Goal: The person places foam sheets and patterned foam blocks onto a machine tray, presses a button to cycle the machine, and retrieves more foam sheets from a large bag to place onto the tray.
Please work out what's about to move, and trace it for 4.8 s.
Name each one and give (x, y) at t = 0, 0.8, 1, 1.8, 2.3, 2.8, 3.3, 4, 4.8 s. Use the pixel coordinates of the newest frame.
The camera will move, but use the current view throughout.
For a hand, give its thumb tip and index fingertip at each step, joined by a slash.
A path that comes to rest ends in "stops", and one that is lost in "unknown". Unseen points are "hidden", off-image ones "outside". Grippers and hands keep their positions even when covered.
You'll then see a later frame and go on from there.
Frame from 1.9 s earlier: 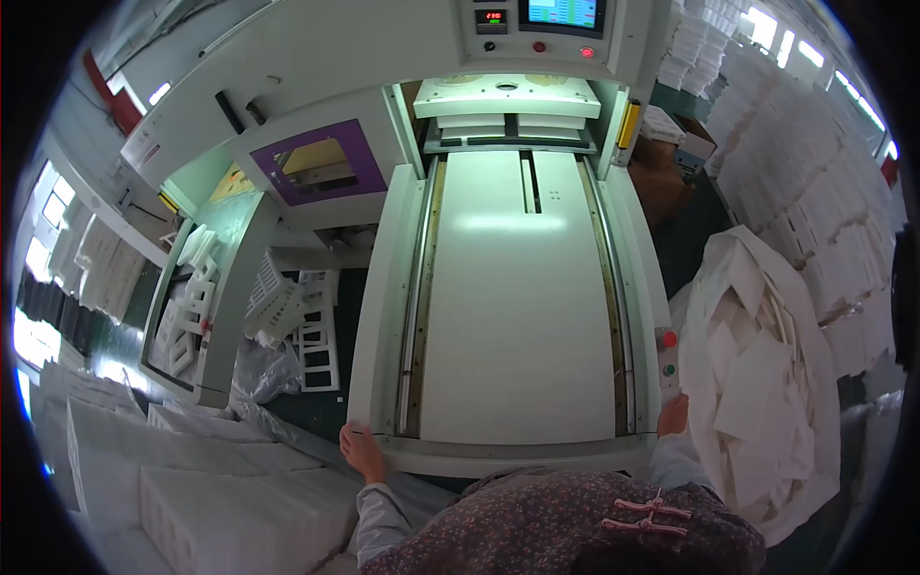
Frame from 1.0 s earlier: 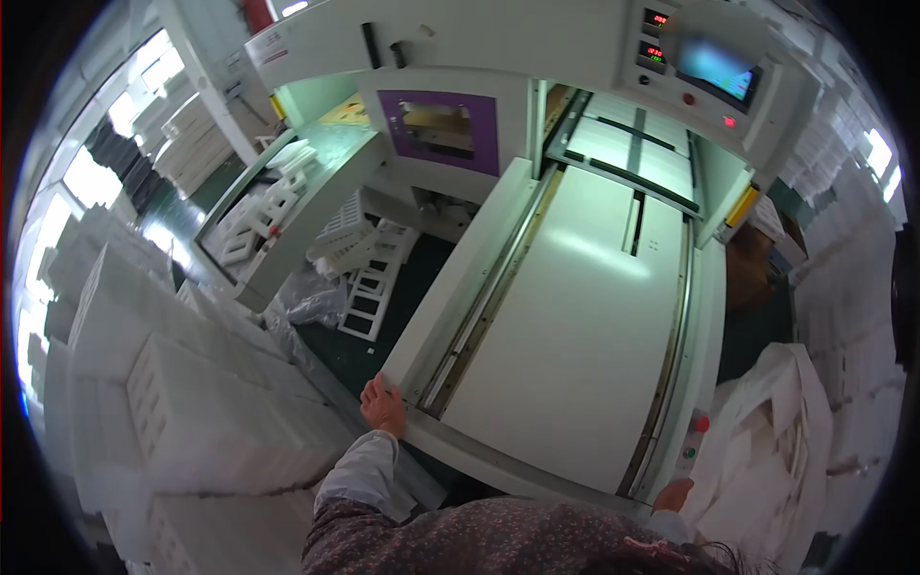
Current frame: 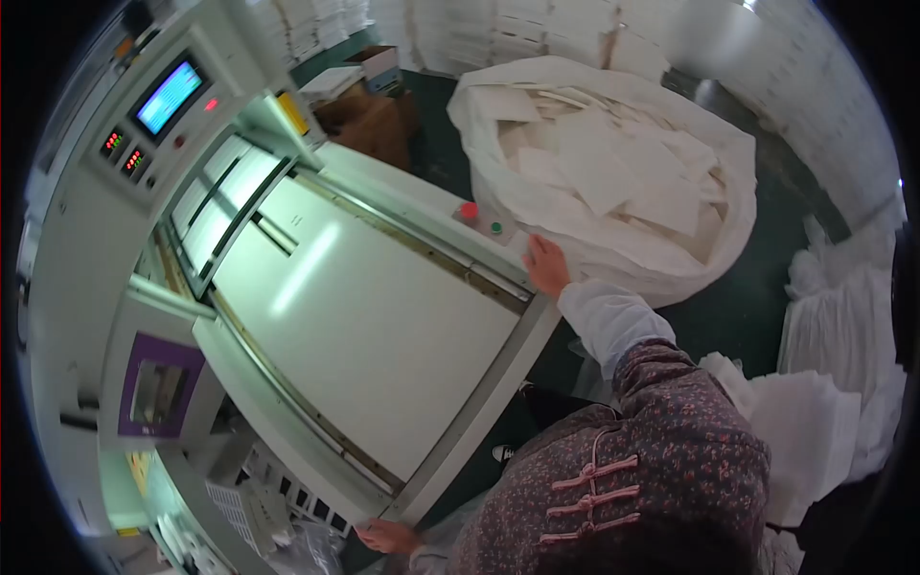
plain white foam sheet: (654, 180) (654, 180) (654, 180) (654, 180) (641, 177) (671, 211) (675, 187) (582, 160) (582, 259)
left hand: (372, 517)/(356, 522) (597, 197)/(586, 187) (593, 171)/(583, 165) (586, 172)/(581, 170) (598, 170)/(592, 168) (615, 169)/(610, 165) (614, 154)/(606, 146) (541, 187)/(500, 168) (570, 317)/(516, 298)
right hand: (527, 258)/(532, 237) (615, 169)/(631, 152) (617, 182)/(629, 170) (587, 129)/(591, 134) (649, 185)/(658, 195) (660, 212)/(656, 217) (671, 192)/(664, 190) (635, 196)/(615, 177) (607, 254)/(582, 229)

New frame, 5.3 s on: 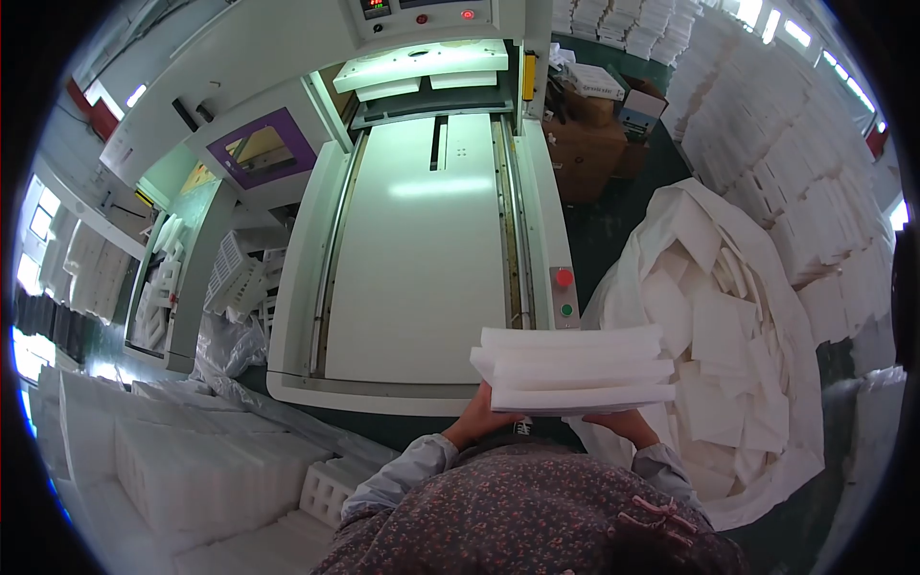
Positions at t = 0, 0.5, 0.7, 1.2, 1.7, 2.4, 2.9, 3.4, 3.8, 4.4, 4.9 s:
plain white foam sheet: (581, 388) (557, 331) (542, 319) (518, 308) (418, 318) (365, 280) (318, 277) (276, 219) (262, 231) (376, 191) (370, 201)
plain white foam sheet: (578, 374) hidden hidden hidden (348, 344) (319, 282) (259, 282) (206, 225) (227, 215) (212, 238) (241, 226)
plain white foam sheet: (572, 356) hidden hidden hidden (346, 337) (283, 286) (265, 268) hidden hidden hidden (198, 254)
left hand: (520, 424)/(510, 380) (507, 387)/(484, 350) (499, 364)/(477, 346) (451, 360)/(450, 344) (357, 375)/(360, 356) (263, 322)/(272, 310) (281, 313)/(288, 300) (245, 290)/(226, 283) (275, 281)/(250, 269) (219, 307)/(215, 304) (236, 297)/(235, 292)
right hand: (589, 423)/(596, 386) (589, 400)/(602, 362) (580, 381)/(590, 350) (581, 357)/(577, 330) (502, 352)/(492, 341) (441, 325)/(441, 312) (387, 296)/(398, 272) (342, 265)/(344, 238) (298, 274)/(291, 263) (407, 187)/(416, 180) (401, 204)/(413, 189)

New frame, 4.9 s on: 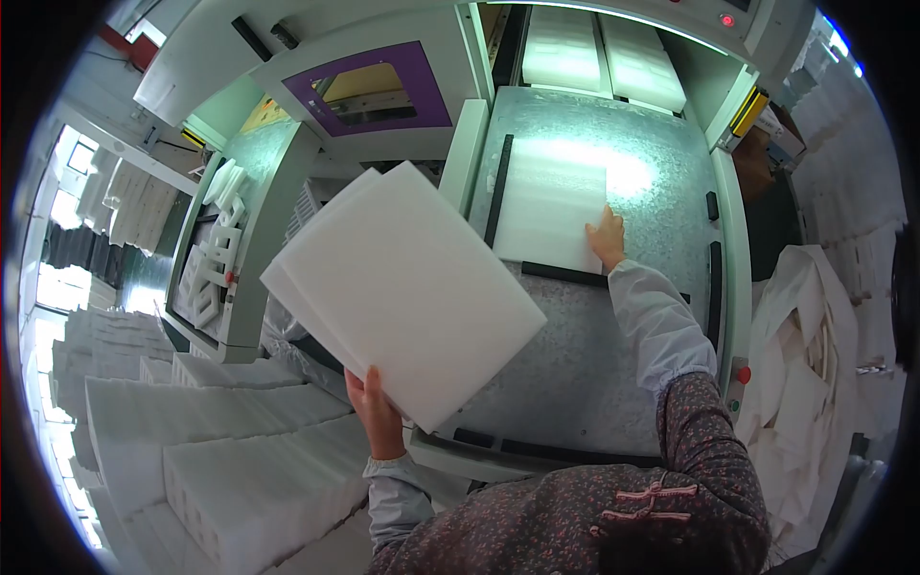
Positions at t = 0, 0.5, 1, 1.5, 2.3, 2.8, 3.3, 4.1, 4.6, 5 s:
plain white foam sheet: (410, 292) (444, 288) (501, 340) (641, 236) (665, 228) stops
plain white foam sheet: (290, 287) (318, 257) (442, 170) (444, 282) (449, 288) (450, 300) (518, 336) (525, 341) (556, 378) (536, 357)
plain white foam sheet: hidden hidden hidden hidden hidden hidden hidden hidden (414, 420) (339, 425)
left hand: (373, 371)/(363, 352) (415, 378)/(396, 349) (455, 407)/(439, 365) (436, 378)/(413, 351) (451, 370)/(431, 345) (446, 381)/(429, 357) (459, 395)/(455, 372) (491, 397)/(463, 380) (390, 420)/(394, 414) (316, 450)/(326, 443)
right hand: (588, 226)/(604, 208) (536, 318)/(548, 287) (599, 363)/(572, 359) (711, 263)/(705, 250) (652, 255)/(657, 241) (659, 272)/(665, 254) (603, 344)/(592, 313) (537, 443)/(565, 405) (611, 407)/(611, 386) (576, 382)/(584, 367)

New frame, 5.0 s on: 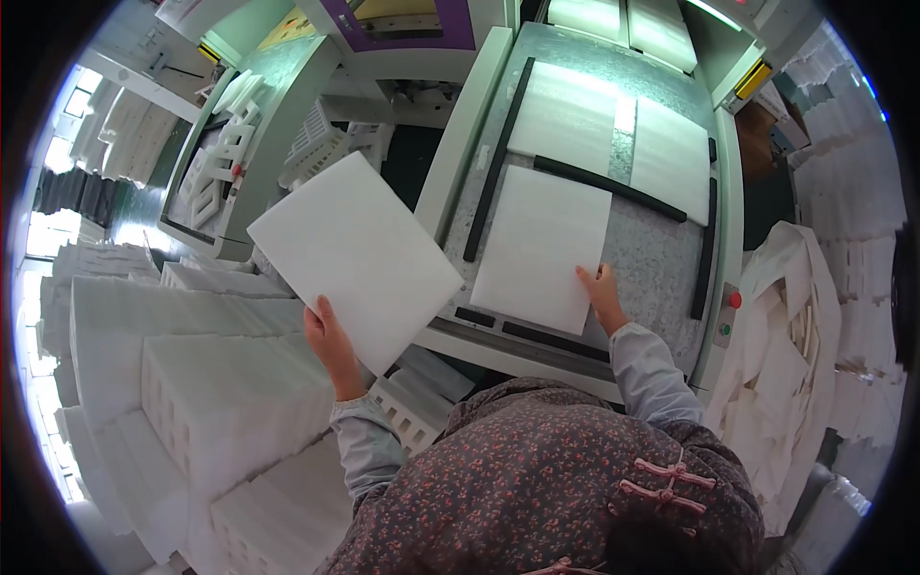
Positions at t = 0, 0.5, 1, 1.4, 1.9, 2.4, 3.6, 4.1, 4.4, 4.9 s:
plain white foam sheet: (355, 259) (373, 245) (563, 273) (654, 285) (664, 294) (623, 293) stops
left hand: (319, 302)/(330, 300) (326, 293)/(334, 283) (500, 273)/(490, 251) (598, 280)/(585, 253) (615, 305)/(612, 280) (543, 330)/(537, 309) (283, 466)/(279, 458) (242, 480)/(236, 480) (244, 469)/(237, 466) (251, 476)/(246, 470)
right hand: (581, 271)/(588, 262) (571, 276)/(591, 249) (604, 286)/(600, 263) (680, 298)/(683, 284) (670, 330)/(680, 310) (657, 312)/(656, 293) outside (269, 572)/outside (250, 433)/(239, 416) (255, 417)/(248, 405)

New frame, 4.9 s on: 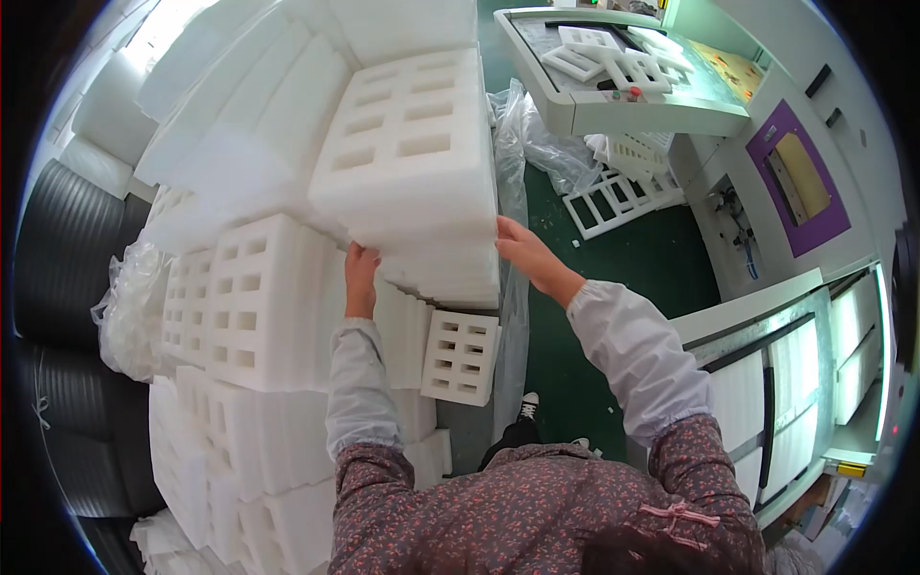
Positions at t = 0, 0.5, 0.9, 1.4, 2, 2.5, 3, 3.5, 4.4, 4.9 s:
white foam block with eight slots: (400, 122) (402, 126) (458, 149) (694, 235) (848, 384) (816, 373) (807, 367) (808, 367) (840, 388) (833, 370)
white foam block with eight slots: hidden hidden hidden hidden (751, 318) (754, 289) (763, 283) (768, 294) (757, 274) (776, 288)
left hand: (370, 254)/(370, 243) (376, 251)/(390, 243) (409, 257)/(431, 242) (546, 289)/(568, 278) (645, 341)/(660, 331) (637, 316)/(648, 304) (659, 306)/(667, 293) (656, 313)/(666, 302) (648, 308)/(661, 298) (659, 317)/(672, 304)
right hand: (498, 246)/(492, 225) (508, 229)/(504, 232) (560, 265)/(557, 262) (759, 385)/(772, 343) (817, 459)/(830, 436) (799, 414)/(802, 411) (791, 409)/(795, 407) (792, 408)/(795, 405) (806, 427)/(807, 415) (805, 374)/(805, 360)

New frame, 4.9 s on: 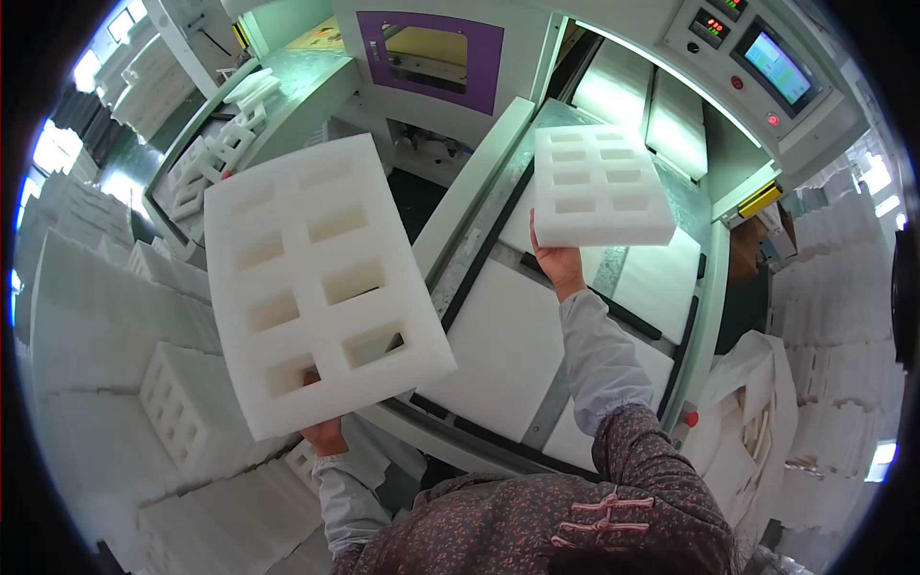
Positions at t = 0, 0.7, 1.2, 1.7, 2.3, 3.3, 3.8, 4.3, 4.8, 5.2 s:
white foam block with eight slots: (598, 180) (572, 204) (569, 206) (578, 208) stops
white foam block with eight slots: (316, 280) (320, 280) (326, 281) (372, 279) (513, 288) (666, 267) (676, 272) stops
white foam block with eight slots: hidden hidden hidden hidden hidden (422, 312) (473, 360) (615, 381) (618, 404) (619, 405)
white foam block with eight slots: hidden hidden hidden hidden hidden hidden hidden (408, 348) (494, 353) (501, 351)
left hand: (290, 401)/(294, 376) (295, 397)/(300, 373) (300, 392)/(305, 370) (317, 391)/(324, 368) (349, 394)/(361, 374) (363, 415)/(371, 387) (360, 430)/(377, 408) (328, 421)/(357, 404) (395, 372)/(425, 381) (418, 372)/(424, 363)
right hand: (566, 222)/(551, 209) (591, 235)/(591, 220) (582, 242)/(582, 227) (530, 262)/(524, 248) (614, 358)/(625, 315) (686, 311)/(696, 306) (555, 441)/(551, 394) (632, 443)/(642, 423) (632, 458)/(644, 446) (636, 460)/(651, 444)

